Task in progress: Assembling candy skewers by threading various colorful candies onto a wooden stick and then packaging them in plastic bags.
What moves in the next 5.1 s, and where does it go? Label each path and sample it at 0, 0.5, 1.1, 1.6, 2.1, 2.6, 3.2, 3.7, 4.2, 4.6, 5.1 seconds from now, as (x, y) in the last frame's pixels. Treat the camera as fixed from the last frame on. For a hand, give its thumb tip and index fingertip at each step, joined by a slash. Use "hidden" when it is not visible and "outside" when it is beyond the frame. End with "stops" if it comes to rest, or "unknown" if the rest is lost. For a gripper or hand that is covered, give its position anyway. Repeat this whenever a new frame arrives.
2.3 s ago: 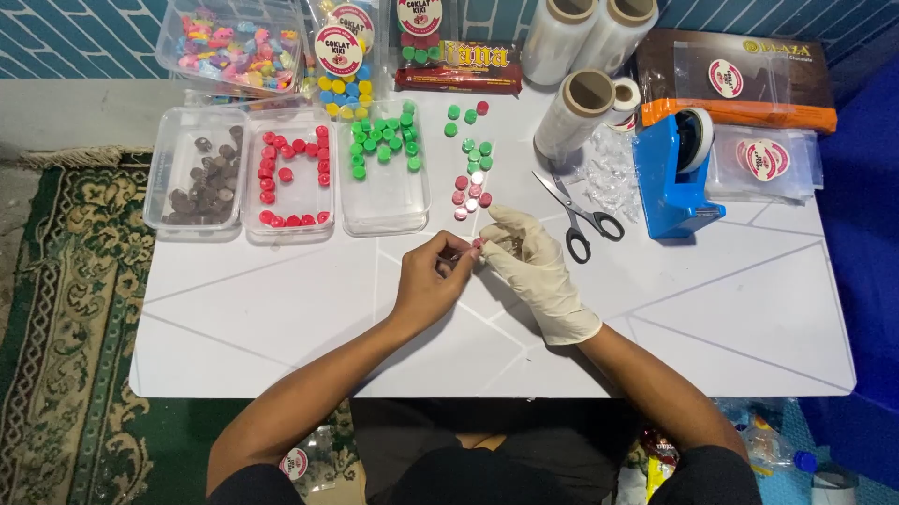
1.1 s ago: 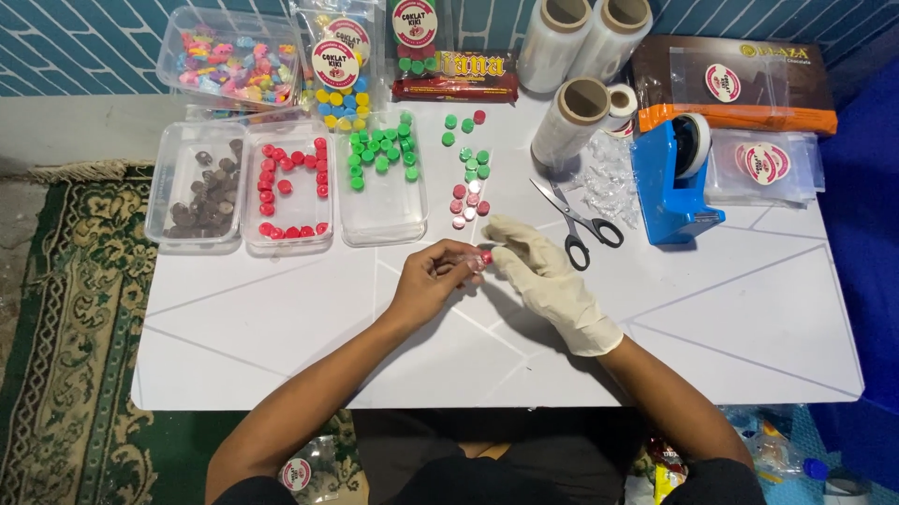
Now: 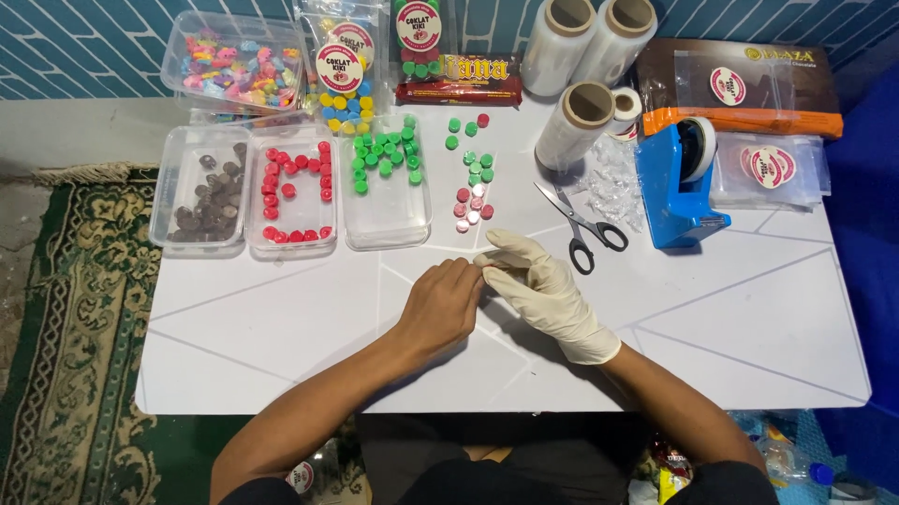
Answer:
left hand: (478, 280)/(476, 281) (474, 278)/(473, 293) (479, 286)/(477, 299) (482, 289)/(481, 303) (482, 282)/(481, 296) (480, 280)/(481, 297) (473, 286)/(475, 302) stops
right hand: (484, 275)/(487, 233) (495, 269)/(485, 241) (487, 276)/(479, 273) (490, 273)/(482, 279) (490, 273)/(481, 272) (490, 274)/(481, 268) (482, 283)/(477, 272) (487, 279)/(481, 269) (492, 268)/(481, 268) (479, 293)/(479, 258) (485, 279)/(478, 258)

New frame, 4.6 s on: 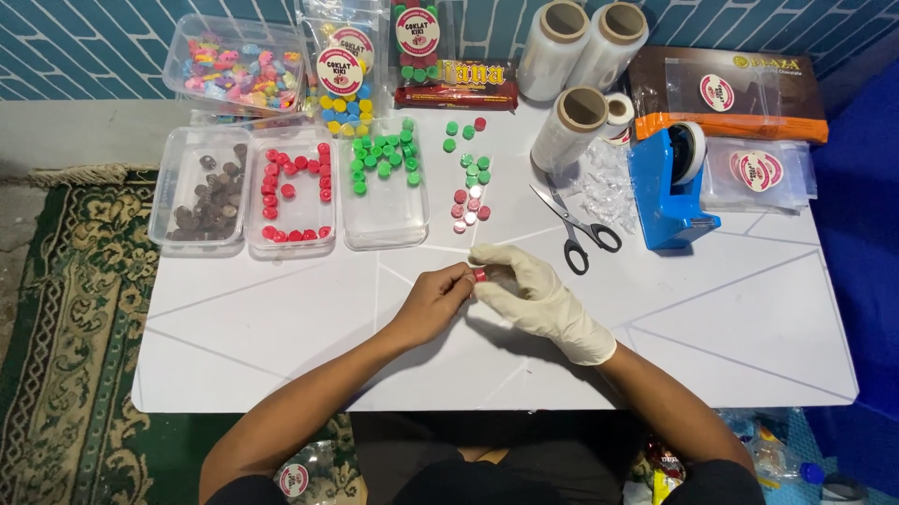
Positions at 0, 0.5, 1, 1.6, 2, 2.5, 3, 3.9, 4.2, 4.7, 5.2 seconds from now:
round red candy: (479, 275) (478, 273) (477, 272) (475, 271) (486, 261) (490, 241) (483, 251) (483, 242) (476, 244) stops
left hand: (468, 279)/(467, 299) (467, 281)/(467, 299) (472, 279)/(474, 298) (467, 280)/(470, 298) (461, 274)/(465, 293) (456, 268)/(467, 273) (469, 266)/(469, 261) (485, 250)/(480, 237) (475, 252)/(478, 231) (468, 253)/(475, 241) (474, 253)/(476, 241)
right hand: (476, 292)/(476, 257) (482, 278)/(475, 257) (481, 271)/(478, 258) (477, 280)/(471, 260) (480, 268)/(478, 248) (489, 248)/(488, 226) (480, 266)/(480, 246) (649, 193)/(651, 174) (699, 185)/(698, 194) (699, 204)/(696, 207) (721, 209)/(717, 209)

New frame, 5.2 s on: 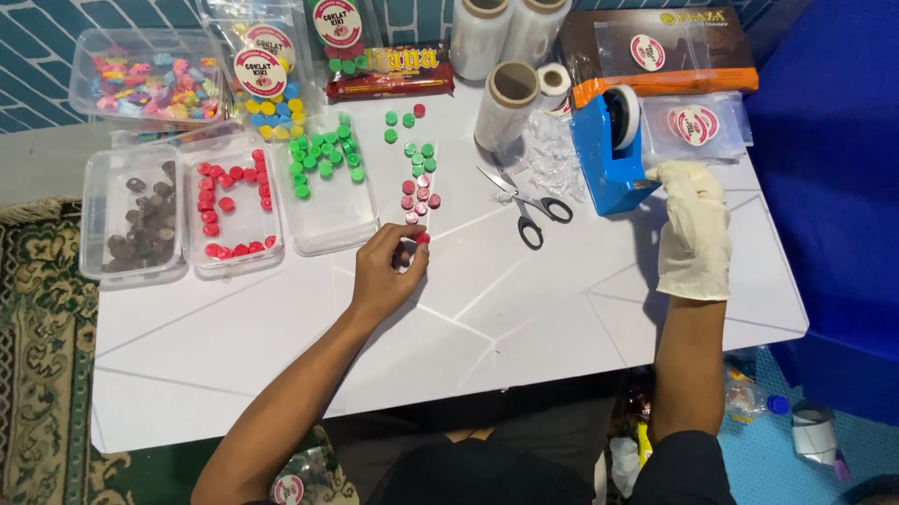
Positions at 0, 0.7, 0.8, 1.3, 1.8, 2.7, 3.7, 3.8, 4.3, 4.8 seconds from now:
right hand: (657, 169)/(654, 170) (650, 196)/(646, 195) (632, 202)/(621, 197) (443, 250)/(424, 247) (469, 254)/(438, 239) (478, 247)/(442, 246) (463, 232)/(435, 237) (460, 236)/(432, 236) (455, 240)/(429, 236) (449, 239)/(426, 232)

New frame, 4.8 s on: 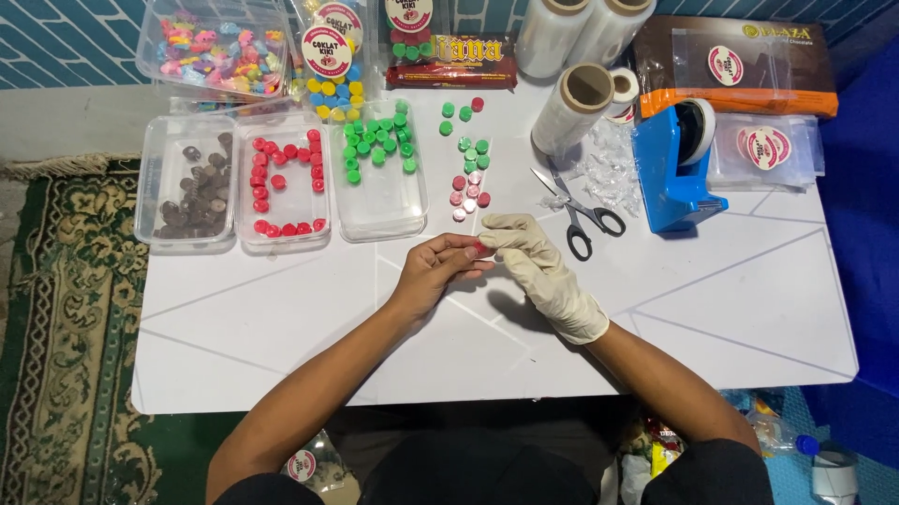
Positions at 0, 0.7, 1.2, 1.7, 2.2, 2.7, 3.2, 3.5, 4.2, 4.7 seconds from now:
left hand: (475, 250)/(480, 242) (477, 248)/(480, 239) (475, 246)/(474, 234) (480, 253)/(478, 235) (489, 261)/(491, 242) stops
right hand: (507, 248)/(482, 237) (499, 252)/(481, 235) (487, 260)/(472, 236) (495, 255)/(503, 216) (504, 236)/(508, 213) (505, 242)/(508, 218) (498, 255)/(505, 221) (501, 249)/(502, 220) (510, 237)/(509, 216) (493, 259)/(499, 229)

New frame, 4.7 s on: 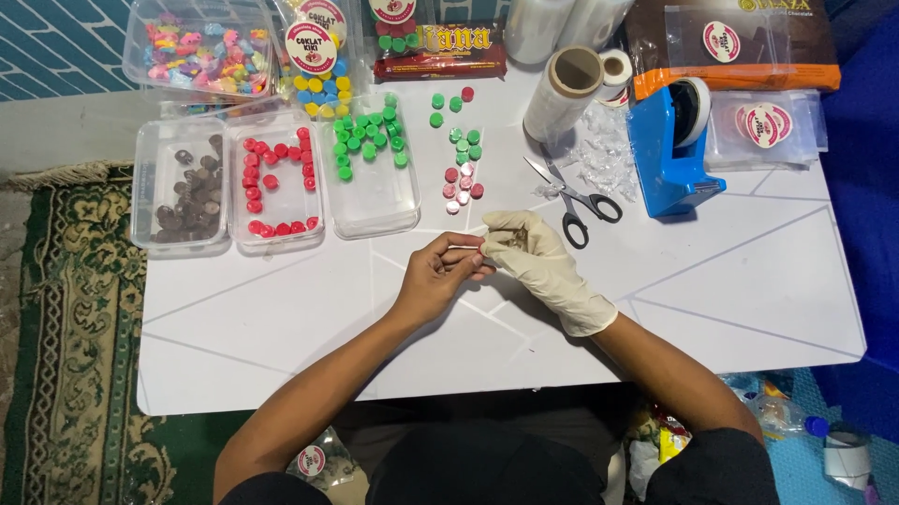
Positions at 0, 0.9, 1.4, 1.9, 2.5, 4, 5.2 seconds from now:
round red candy: (480, 251) (483, 249) (484, 253) (482, 255) (479, 251) (490, 198) (490, 198)
left hand: (479, 258)/(484, 240) (482, 255)/(482, 237) (484, 254)/(484, 239) (481, 255)/(481, 242) (474, 249)/(481, 242) (498, 256)/(483, 227) (481, 253)/(471, 250)
right hand: (485, 250)/(491, 220) (485, 241)/(484, 220) (484, 239)/(480, 227) (488, 243)/(487, 233) (481, 242)/(475, 226) (622, 155)/(624, 143) (643, 123)/(651, 102)

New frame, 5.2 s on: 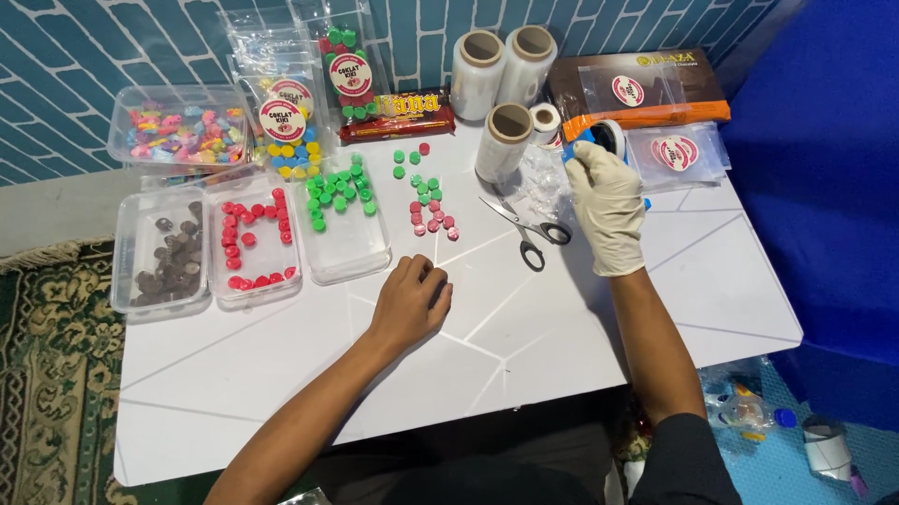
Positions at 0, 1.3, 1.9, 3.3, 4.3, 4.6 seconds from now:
roll of clear plastic wrap: (503, 143) (486, 261) (487, 260) (474, 275) stops
left hand: (450, 286)/(442, 285) (473, 293)/(457, 290) (443, 276)/(444, 279) (440, 274)/(441, 268) (432, 272)/(435, 261) (433, 270)/(434, 263)
right hand: (571, 161)/(575, 144) (453, 231)/(484, 212) (456, 229)/(495, 203) (450, 284)/(471, 226) (450, 278)/(471, 224) (450, 276)/(471, 223)

